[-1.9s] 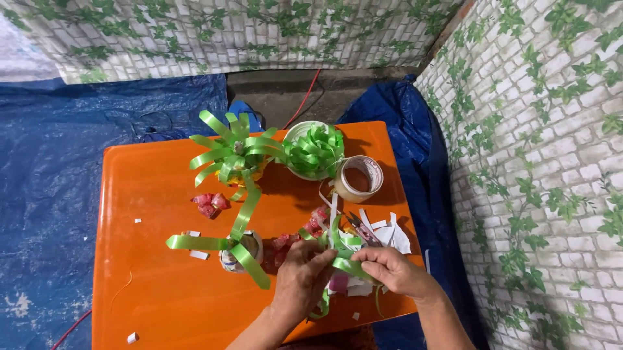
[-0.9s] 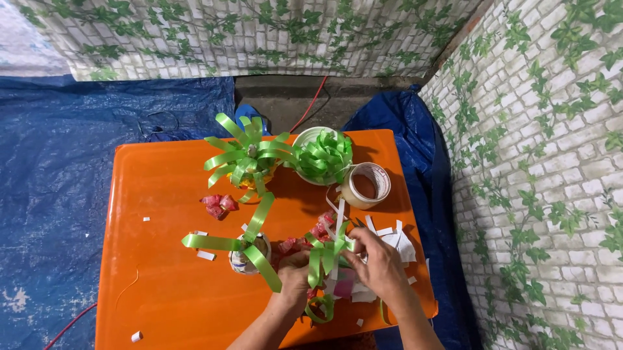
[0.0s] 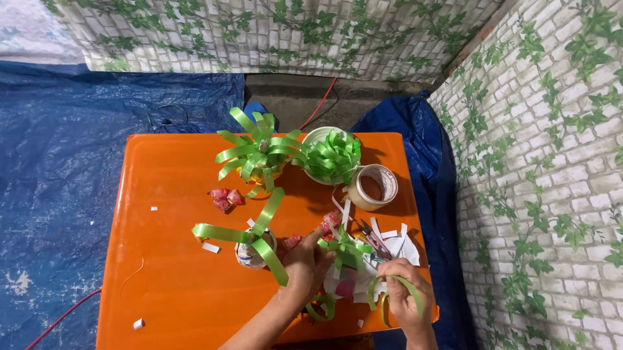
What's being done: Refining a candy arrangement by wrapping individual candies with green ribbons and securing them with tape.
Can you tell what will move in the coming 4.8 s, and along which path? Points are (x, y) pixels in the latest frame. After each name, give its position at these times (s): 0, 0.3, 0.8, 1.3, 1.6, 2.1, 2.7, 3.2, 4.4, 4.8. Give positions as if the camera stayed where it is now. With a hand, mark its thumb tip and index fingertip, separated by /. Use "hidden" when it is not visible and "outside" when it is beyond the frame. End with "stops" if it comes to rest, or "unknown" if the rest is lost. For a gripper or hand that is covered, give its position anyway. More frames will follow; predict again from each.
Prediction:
paper-wrapped bottle with green ribbon leaves: (255, 246) (255, 246) (255, 246) (255, 246) (253, 250) (253, 248) (255, 249) (263, 249) (277, 243) (264, 240)
green ribbon strip: (399, 281) (400, 276) (353, 288) (325, 283) (305, 276) (301, 267) (284, 272) (269, 280) (271, 277) (249, 263)
left hand: (321, 255)/(313, 265) (329, 248)/(325, 258) (342, 274)/(342, 281) (244, 288)/(247, 283) (242, 261)/(243, 216) (238, 254)/(247, 226) (244, 253)/(256, 226) (246, 260)/(259, 234) (259, 251)/(269, 228) (244, 253)/(260, 217)
right hand: (391, 275)/(382, 274) (389, 271)/(380, 268) (351, 277)/(348, 268) (313, 276)/(308, 263) (291, 263)/(284, 251) (286, 258)/(282, 250) (281, 253)/(276, 249) (277, 254)/(282, 250) (283, 246)/(276, 226) (275, 257)/(284, 211)

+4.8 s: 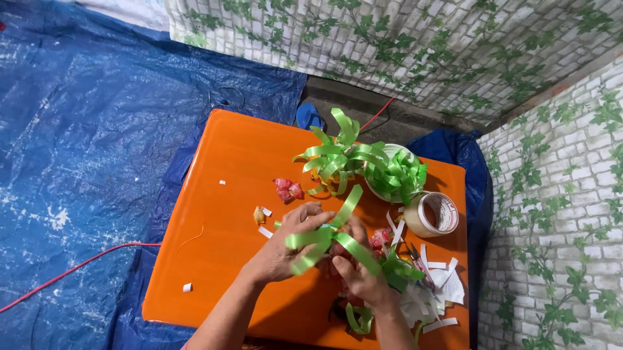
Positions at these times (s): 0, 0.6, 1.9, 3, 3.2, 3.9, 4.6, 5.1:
paper-wrapped bottle with green ribbon leaves: (326, 238) (317, 235) (314, 246) (301, 239) (301, 245) stops
green ribbon strip: hidden hidden (435, 270) (354, 227) (359, 226) (360, 257) (351, 303) (337, 284)
left hand: (320, 246)/(335, 216) (322, 242)/(323, 212) (314, 245)/(319, 220) (313, 249)/(312, 231) (310, 259)/(312, 237) (302, 290)/(296, 292) (354, 290)/(357, 284) (306, 258)/(295, 237)
right hand: (333, 257)/(347, 215) (321, 250)/(324, 251) (413, 266)/(406, 273) (366, 244)/(366, 247) (371, 254)/(368, 253) (364, 285)/(362, 285) (353, 298)/(346, 295) (329, 259)/(323, 261)

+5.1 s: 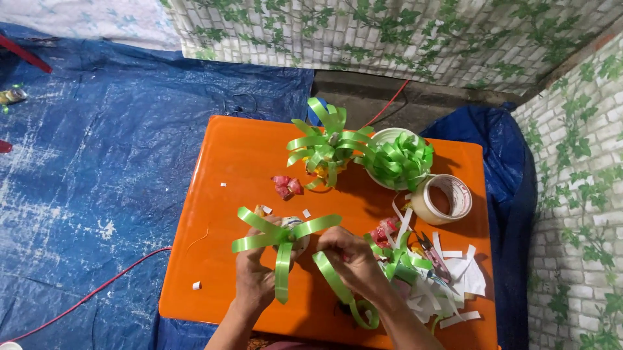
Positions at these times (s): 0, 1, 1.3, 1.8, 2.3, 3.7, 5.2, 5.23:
paper-wrapped bottle with green ribbon leaves: (290, 236) (301, 233) (309, 230) (305, 229) (308, 228) (306, 237) (298, 224) (298, 224)
green ribbon strip: (331, 275) (339, 255) (335, 257) (325, 260) (326, 257) (320, 268) hidden hidden
left hand: (297, 250)/(285, 229) (287, 242)/(289, 242) (293, 241)/(291, 238) (295, 240)/(293, 231) (298, 239)/(294, 220) (301, 248)/(303, 224) (285, 234)/(296, 215) (283, 235)/(295, 214)
right hand: (322, 250)/(316, 252) (325, 244)/(321, 248) (327, 236)/(323, 237) (320, 242)/(314, 232) (326, 231)/(319, 233) (310, 245)/(310, 225) (395, 167)/(403, 162) (397, 167)/(403, 163)

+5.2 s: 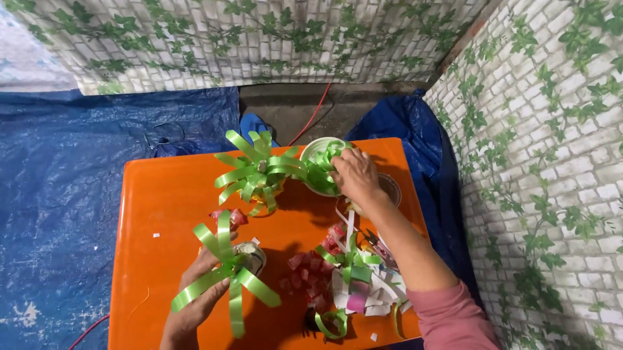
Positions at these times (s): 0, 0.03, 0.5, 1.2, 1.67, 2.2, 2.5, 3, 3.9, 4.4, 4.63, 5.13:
paper-wrapped bottle with green ribbon leaves: (243, 261) (243, 261) (241, 260) (241, 260) (241, 260) (241, 260) (241, 260) (241, 260) (230, 260) (233, 253) (235, 253) (253, 254)
green ribbon strip: hidden hidden (337, 171) (365, 253) (382, 243) (369, 266) (354, 260) (340, 272) (269, 280) (260, 282) (259, 287) (268, 282)
left hand: (230, 277)/(240, 252) (229, 277)/(238, 251) (199, 301)/(196, 275) (308, 312)/(316, 305) (362, 257)/(359, 251) (365, 269)/(361, 278) (343, 260)/(342, 268) (260, 293)/(231, 296) (230, 265)/(224, 236) (239, 271)/(221, 238) (250, 265)/(234, 241) (244, 264)/(232, 263)
right hand: (331, 174)/(337, 167) (332, 174)/(337, 169) (341, 181)/(338, 170) (382, 250)/(374, 240) (417, 243)/(406, 236) (390, 260)/(390, 245) (364, 267)/(363, 255) (321, 265)/(316, 268) (253, 258)/(249, 260) (253, 256)/(254, 258) (246, 261)/(248, 259) (275, 267)/(281, 258)

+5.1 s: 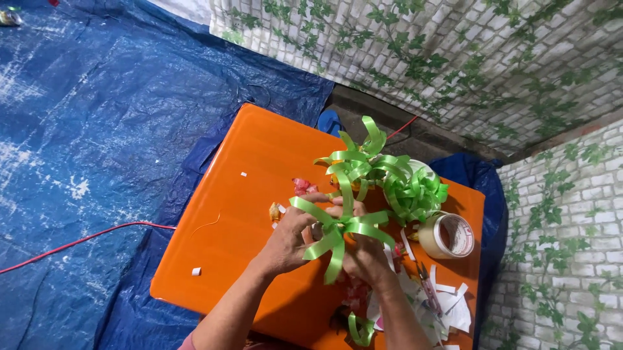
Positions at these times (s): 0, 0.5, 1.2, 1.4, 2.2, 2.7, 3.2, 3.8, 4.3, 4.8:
paper-wrapped bottle with green ribbon leaves: (331, 230) (330, 228) (336, 235) (336, 227) (328, 231) (325, 227) (325, 234) (309, 295) (288, 266) (287, 246)
left hand: (336, 234)/(329, 227) (333, 234)/(339, 226) (342, 234)/(355, 225) (330, 241)/(333, 203) (340, 222)/(339, 213) (344, 243)/(344, 204) (335, 266)/(323, 218) (298, 280)/(309, 235) (276, 254)/(281, 220) (276, 247)/(276, 220)
right hand: (336, 251)/(343, 246) (326, 232)/(315, 220) (330, 239)/(326, 204) (331, 249)/(325, 234) (327, 247)/(332, 212) (327, 247)/(335, 223) (326, 260)/(343, 224) (418, 312)/(416, 287) (389, 232)/(389, 220) (410, 214)/(417, 212)

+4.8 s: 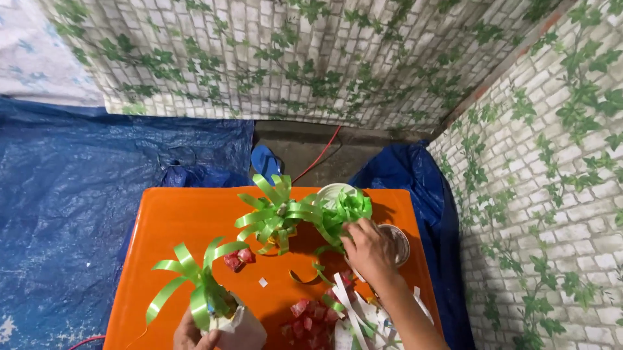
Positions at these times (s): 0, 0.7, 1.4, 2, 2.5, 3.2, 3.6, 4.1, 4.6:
paper-wrapped bottle with green ribbon leaves: (232, 323) (248, 329) (202, 342) (222, 342) outside (249, 340) (251, 333) (256, 333) (261, 330)
green ribbon strip: (331, 238) (348, 295) (279, 304) (271, 310) (269, 332) (271, 301) (288, 305) (286, 315) (294, 312)
left hand: (218, 331)/(214, 298) (232, 326)/(228, 292) (184, 339)/(180, 307) (204, 330)/(206, 300) outside/(250, 306) (254, 345)/(248, 299) (254, 342)/(254, 304) (258, 338)/(253, 308) (252, 341)/(251, 304)
right hand: (341, 242)/(346, 237) (350, 294)/(349, 302) (289, 314)/(296, 312) (279, 304)/(278, 296) (265, 313)/(257, 317) (263, 309)/(255, 314) (262, 318)/(263, 314) (278, 332)/(283, 303) (280, 331)/(278, 326)

